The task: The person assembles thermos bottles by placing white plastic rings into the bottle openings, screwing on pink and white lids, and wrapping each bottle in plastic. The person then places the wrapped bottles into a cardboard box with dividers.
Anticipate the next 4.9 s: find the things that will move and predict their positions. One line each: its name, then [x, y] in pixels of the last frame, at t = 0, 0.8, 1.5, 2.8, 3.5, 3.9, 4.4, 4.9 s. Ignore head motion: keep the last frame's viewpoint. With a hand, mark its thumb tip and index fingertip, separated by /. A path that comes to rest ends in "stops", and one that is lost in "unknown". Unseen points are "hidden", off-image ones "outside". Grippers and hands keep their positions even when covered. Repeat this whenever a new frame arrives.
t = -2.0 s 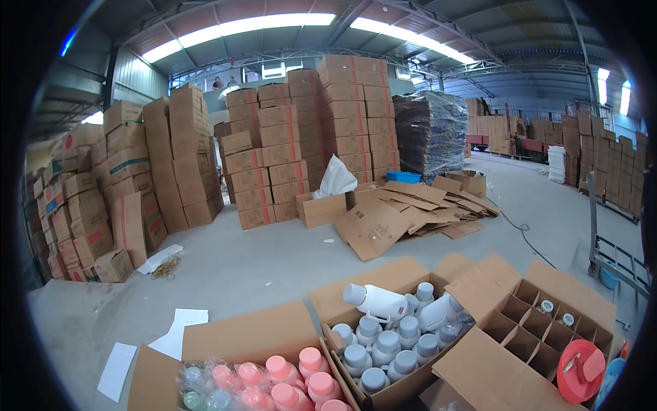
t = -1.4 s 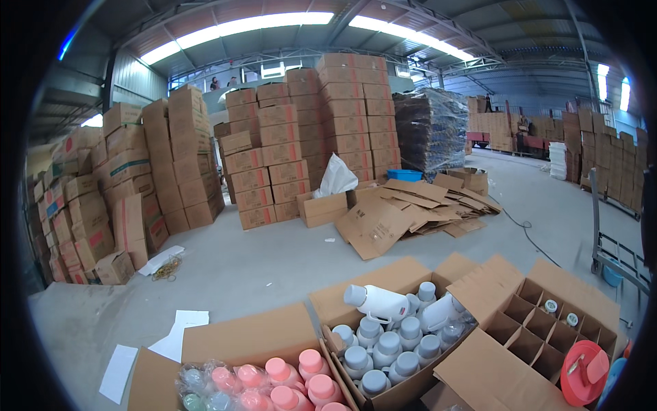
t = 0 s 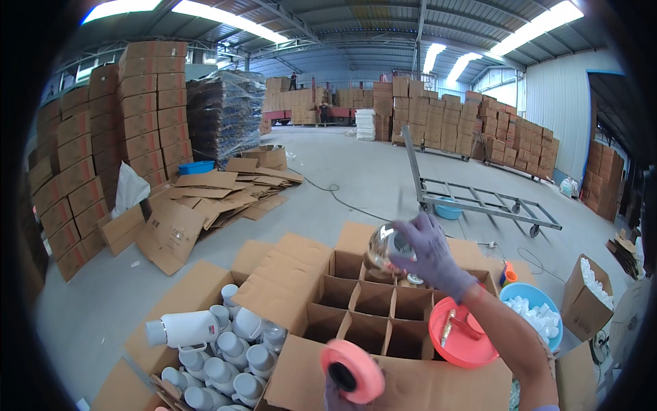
pink thermos base with black center: [351, 371] outside outside outside outside outside outside outside
left hand: [329, 369]/[351, 353] outside outside outside outside outside outside outside
right hand: [392, 259]/[395, 228] outside outside outside outside outside outside outside

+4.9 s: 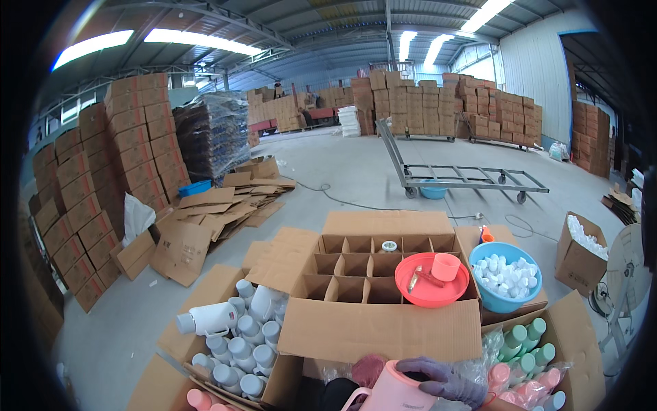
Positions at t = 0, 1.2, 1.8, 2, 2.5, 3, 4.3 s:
pink thermos body: [395, 394] [314, 385] [318, 394] [320, 390] [334, 386] [323, 368] [324, 396]
white stopper: hidden hidden hidden [498, 285] [404, 381] [383, 352] hidden
pink cup lid: [445, 267] [445, 267] [445, 267] [445, 267] [445, 267] [447, 264] [399, 359]
left hand: [338, 392]/[344, 382] outside outside outside/[318, 408] outside [313, 403]/[322, 389] [327, 409]/[332, 403]
right hand: [414, 394]/[400, 369] [491, 287]/[492, 281] [510, 292]/[514, 283] [496, 292]/[501, 280] [400, 386]/[401, 376] [446, 275]/[453, 265] [395, 333]/[378, 348]

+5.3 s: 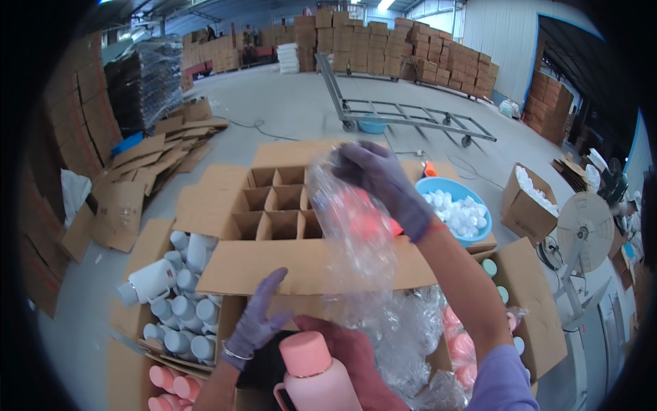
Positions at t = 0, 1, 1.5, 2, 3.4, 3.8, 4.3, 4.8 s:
pink thermos body: [321, 393] [321, 393] [321, 393] [321, 393] outside outside hidden hidden
pink cup lid: [305, 353] [305, 353] [305, 353] [305, 353] outside outside hidden hidden
clear plastic bag: [354, 231] [252, 273] [277, 297] [325, 380] outside outside hidden hidden
pink thermos body: hidden hidden hidden outside outside outside outside [312, 341]
left hand: [293, 316]/[280, 272] [181, 292]/[172, 277] [281, 293]/[281, 286] outside/[295, 399] outside outside outside/[185, 410] outside/[232, 406]
right hand: [347, 146]/[341, 152] [304, 208]/[313, 204] [342, 281]/[331, 278] outside/[364, 410] outside outside outside/[248, 404] [347, 289]/[334, 285]

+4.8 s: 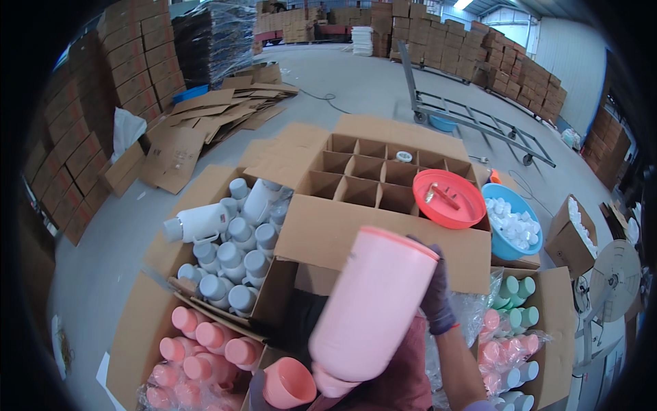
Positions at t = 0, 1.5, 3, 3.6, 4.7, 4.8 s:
pink thermos body: [373, 308] [363, 363] hidden hidden [371, 367] [371, 367]
pink cup lid: [288, 383] [467, 202] stops
pink thermos base with black center: [400, 239] [364, 321] [354, 243] [363, 237] [296, 292] [304, 284]
silver glass liner: [403, 157] [403, 157] [399, 153] [402, 127] [372, 330] [369, 332]
left hand: [283, 387]/[260, 363] [329, 306]/[344, 306] [350, 257]/[337, 243] [347, 232]/[355, 222] [279, 296]/[289, 285] [289, 291]/[294, 284]
right hand: [422, 262]/[409, 256] [384, 350]/[377, 309] [390, 156]/[393, 153] [403, 132]/[408, 108] [365, 336]/[374, 328] [360, 342]/[375, 328]

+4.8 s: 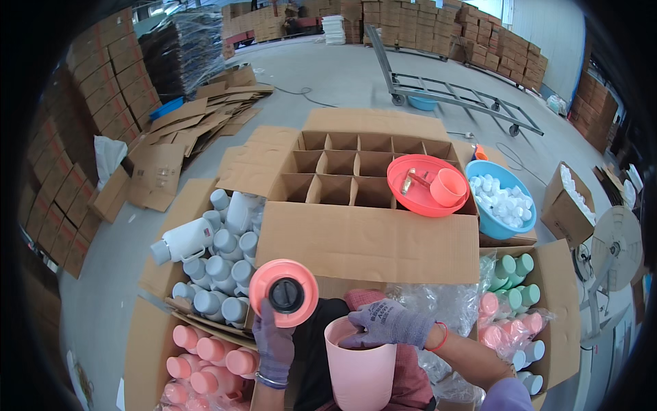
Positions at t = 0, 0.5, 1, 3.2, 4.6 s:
pink thermos body: [360, 370] [361, 368] [395, 340] [377, 363] [304, 312]
pink thermos base with black center: [284, 294] [362, 324] [416, 327] [408, 338] hidden
left hand: [269, 303]/[275, 295] [351, 342]/[356, 324] [356, 342]/[356, 333] [329, 360]/[329, 350] [312, 322]/[317, 311]
right hand: [348, 345]/[363, 329] [382, 314]/[368, 305] [428, 345]/[427, 321] [406, 344]/[415, 334] [492, 200]/[499, 191]

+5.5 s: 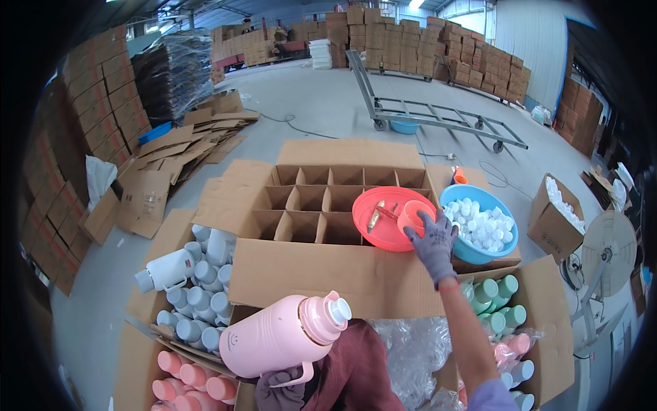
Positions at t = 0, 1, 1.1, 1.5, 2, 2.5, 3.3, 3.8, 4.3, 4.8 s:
pink thermos body: [277, 337] [283, 371] [284, 377] [248, 341] [329, 399] stops
pink cup lid: [416, 218] [344, 315] [338, 315] [327, 310] [317, 355] stops
clear plastic bag: hidden hidden hidden hidden hidden [459, 311] [520, 305] [486, 335] [352, 220] [296, 264]
left hand: [265, 374]/[279, 365] [251, 374]/[264, 369] [246, 376]/[257, 368] [267, 378]/[279, 371] outside/[286, 409] [289, 351]/[298, 338] [411, 382]/[413, 372] [444, 328]/[452, 301] [305, 249]/[324, 238] [229, 224]/[241, 217]
right hand: [411, 231]/[420, 217] [346, 288]/[326, 301] [341, 289]/[321, 296] [329, 303]/[323, 279] [410, 310]/[413, 319] [476, 316]/[478, 316] [596, 285]/[596, 268] [566, 298]/[545, 312] [385, 329]/[407, 295] [422, 348]/[423, 341]

